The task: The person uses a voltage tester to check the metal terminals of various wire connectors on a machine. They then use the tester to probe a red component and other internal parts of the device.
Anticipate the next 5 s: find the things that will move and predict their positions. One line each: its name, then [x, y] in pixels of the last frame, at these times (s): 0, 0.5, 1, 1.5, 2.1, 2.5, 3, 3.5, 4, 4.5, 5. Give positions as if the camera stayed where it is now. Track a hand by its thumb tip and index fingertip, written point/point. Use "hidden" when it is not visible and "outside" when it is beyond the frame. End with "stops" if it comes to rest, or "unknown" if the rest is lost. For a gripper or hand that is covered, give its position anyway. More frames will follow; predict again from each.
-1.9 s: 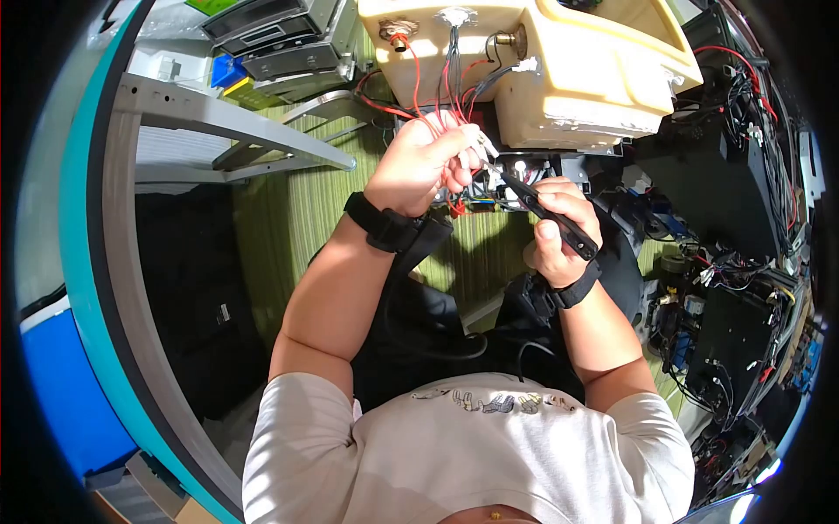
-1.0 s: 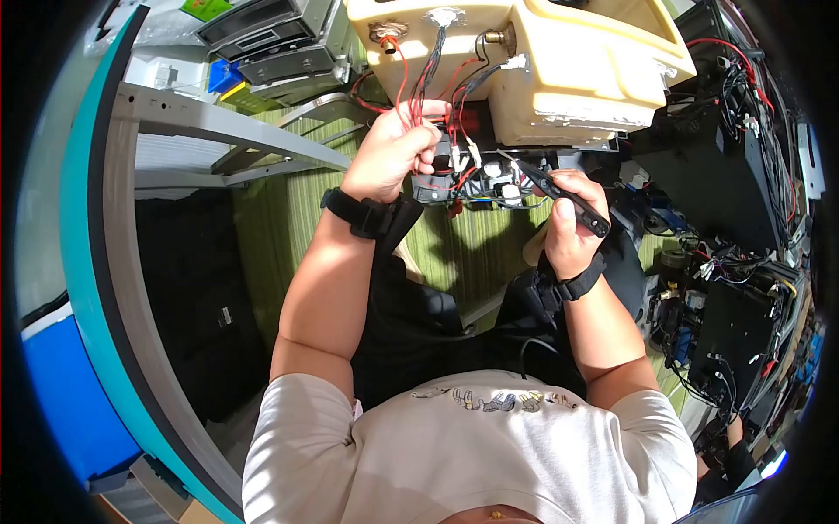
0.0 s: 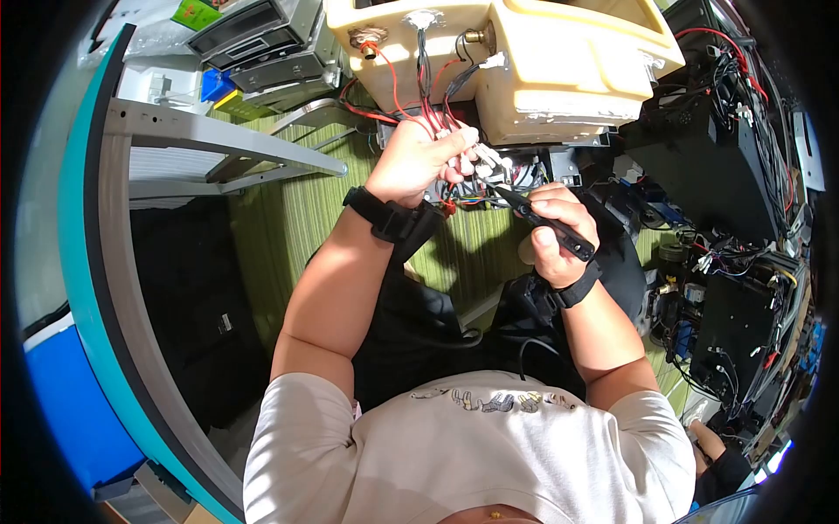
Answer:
black voltage tester pen: [543, 220] [539, 219] [551, 208] [557, 204] [596, 167] [603, 170] [640, 176] [648, 171] [637, 167] [616, 169] [609, 174]
red and black wire bundle with white connectors: [455, 134] [461, 133] [455, 130] [450, 130] [432, 125] [416, 129] [421, 126] [420, 128] [417, 126] [424, 120] [435, 128]
left hand: [473, 129]/[475, 144] [476, 129]/[480, 138] [471, 128]/[475, 135] [462, 127]/[468, 133] [443, 124]/[444, 131] [432, 125]/[434, 129] [435, 124]/[437, 126] [434, 128]/[438, 129] [438, 131]/[439, 125] [430, 124]/[425, 103] [339, 124]/[349, 120]
right hand: [533, 229]/[538, 206] [525, 225]/[531, 202] [546, 218]/[552, 196] [551, 208]/[556, 189] [600, 172]/[595, 154] [607, 175]/[599, 157] [654, 176]/[643, 156] [665, 175]/[638, 145] [653, 170]/[627, 143] [629, 172]/[617, 148] [614, 177]/[612, 157]

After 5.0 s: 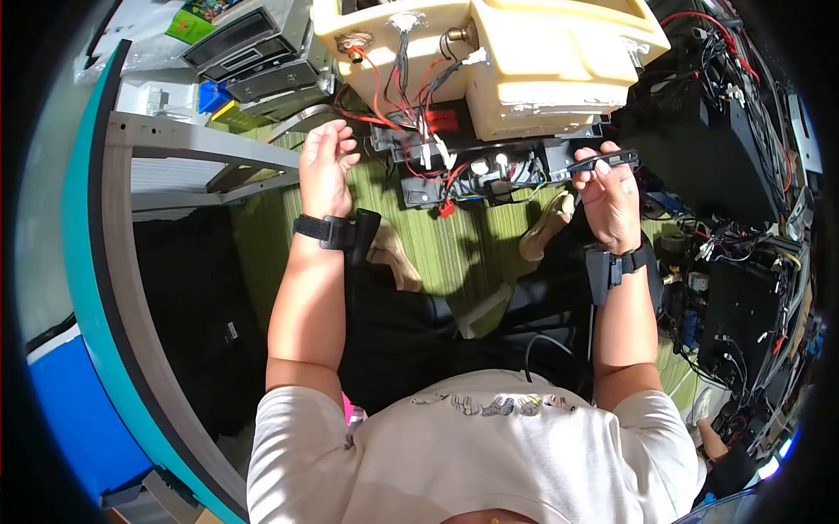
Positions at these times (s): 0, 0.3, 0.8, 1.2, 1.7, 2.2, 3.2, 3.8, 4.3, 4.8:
black voltage tester pen: [599, 161] [596, 163] [593, 168] [588, 181] [524, 208] [514, 217] [493, 215] [493, 221] stops
left hand: [331, 128]/[341, 124] [404, 178]/[402, 181] [407, 182]/[401, 181] [381, 153]/[378, 151] [350, 88]/[354, 82] [330, 140]/[334, 134] [357, 157]/[358, 146] [362, 154]/[362, 144] [365, 151]/[365, 142] [406, 171]/[413, 165]
right hand: [604, 164]/[602, 144] [595, 164]/[596, 148] [619, 155]/[600, 155] [615, 156]/[591, 158] [526, 181]/[527, 183] [517, 194]/[518, 195] [515, 187]/[503, 184] [516, 199]/[501, 193] stops

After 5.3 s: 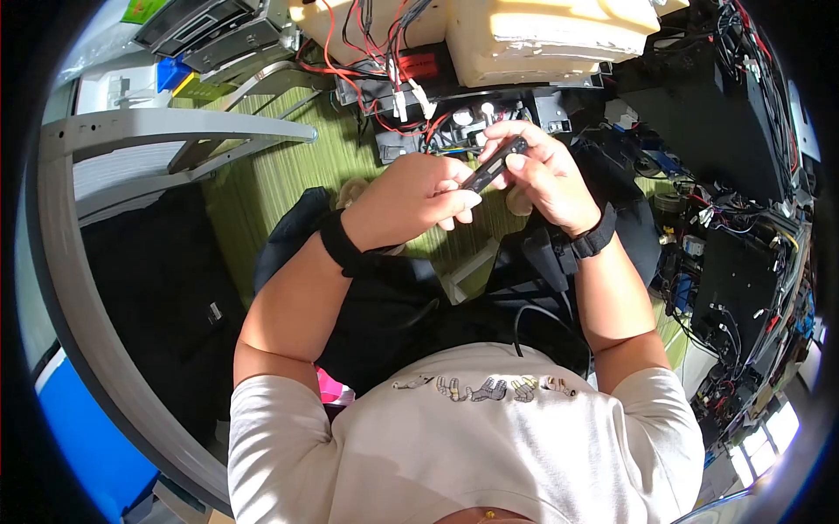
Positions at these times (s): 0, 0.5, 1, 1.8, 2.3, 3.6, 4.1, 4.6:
black voltage tester pen: [488, 170] [485, 164] [491, 162] [494, 160] [490, 158] [503, 136] [483, 144] [487, 144]
left hand: [469, 198]/[477, 198] [469, 192]/[464, 202] [469, 190]/[462, 197] [473, 187]/[474, 190] [471, 187]/[478, 184] [469, 162]/[467, 140] [463, 141]/[465, 124] [478, 151]/[480, 133]
right hand: [513, 156]/[491, 134] [517, 149]/[500, 128] [518, 148]/[506, 131] [519, 147]/[505, 134] [516, 146]/[504, 134] [539, 119]/[524, 120] [502, 157]/[488, 151] [500, 156]/[489, 158]

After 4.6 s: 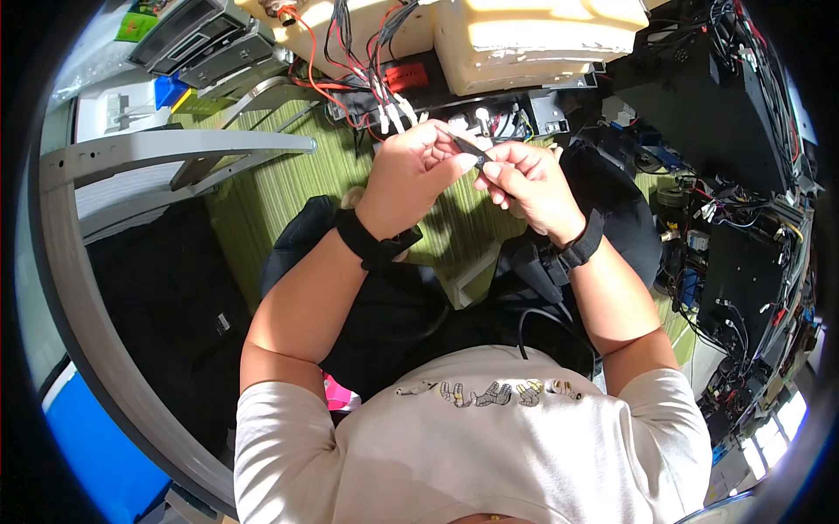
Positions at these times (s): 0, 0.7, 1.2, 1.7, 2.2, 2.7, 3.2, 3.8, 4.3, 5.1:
black voltage tester pen: [476, 155] [483, 152] [495, 155] [502, 169] [503, 174] [489, 158] [480, 158] [447, 139] [431, 181] [468, 144]
left hand: [466, 163]/[468, 145] [474, 157]/[475, 139] [486, 160]/[487, 141] [479, 152]/[482, 139] [488, 156]/[492, 139] [481, 145]/[476, 127] [482, 160]/[482, 125] [450, 149]/[452, 125] [433, 191]/[436, 163] [465, 154]/[479, 135]
right hand: [489, 166]/[479, 169] [495, 164]/[483, 169] [502, 164]/[490, 169] [522, 184]/[497, 179] [524, 192]/[492, 176] [518, 197]/[492, 157] [505, 200]/[491, 167] [466, 184]/[451, 150] [454, 216]/[438, 182] [486, 186]/[478, 149]

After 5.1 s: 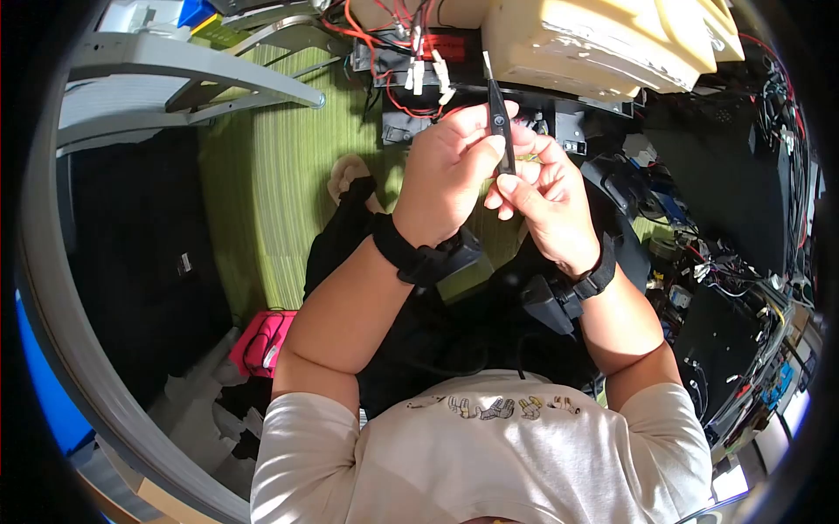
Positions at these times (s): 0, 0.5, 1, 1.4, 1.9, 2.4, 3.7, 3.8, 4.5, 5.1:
black voltage tester pen: [501, 128] [563, 157] [588, 188] [617, 221] [616, 201] [623, 214] [643, 233] [643, 237] [626, 243] [614, 237]
red power plug on cable: hidden hidden hidden [453, 166] [453, 166] [453, 166] [453, 166] [453, 166] [439, 158] [435, 146]
left hand: [496, 136]/[517, 122] [560, 161]/[574, 147] [593, 172]/[597, 166] [621, 211]/[621, 203] [614, 192]/[615, 186] [625, 201]/[623, 197] [628, 235]/[633, 225] [624, 239]/[630, 227] [438, 155]/[433, 142] [442, 149]/[434, 134]
right hand: [506, 179]/[507, 138] [556, 203]/[561, 165] [595, 198]/[587, 177] [618, 228]/[613, 215] [617, 208]/[612, 198] [625, 220]/[621, 207] [645, 236]/[644, 221] [642, 239]/[642, 224] [631, 242]/[627, 234] [615, 237]/[614, 227]

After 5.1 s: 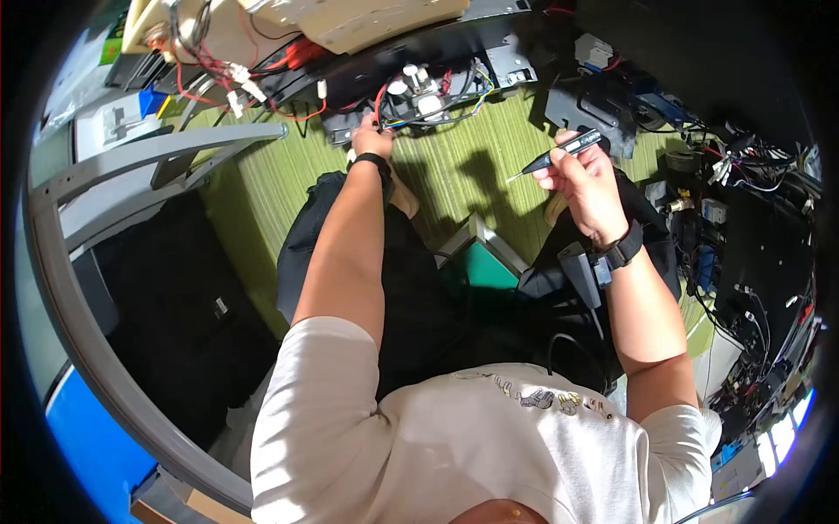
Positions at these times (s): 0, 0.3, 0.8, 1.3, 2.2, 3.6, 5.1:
black voltage tester pen: [560, 152] [563, 146] [550, 108] [507, 78] hidden [452, 119] [432, 125]
red power plug on cable: [379, 132] [396, 180] [425, 114] [405, 86] [392, 85] stops
left hand: [388, 132]/[376, 121] [403, 152]/[400, 152] [400, 95]/[434, 94] [371, 74]/[414, 72] [356, 63]/[403, 74] [358, 58]/[406, 71] [371, 66]/[414, 79]
right hand: [559, 150]/[557, 139] [561, 146]/[556, 134] [535, 113]/[544, 96] [490, 83]/[507, 62] unknown

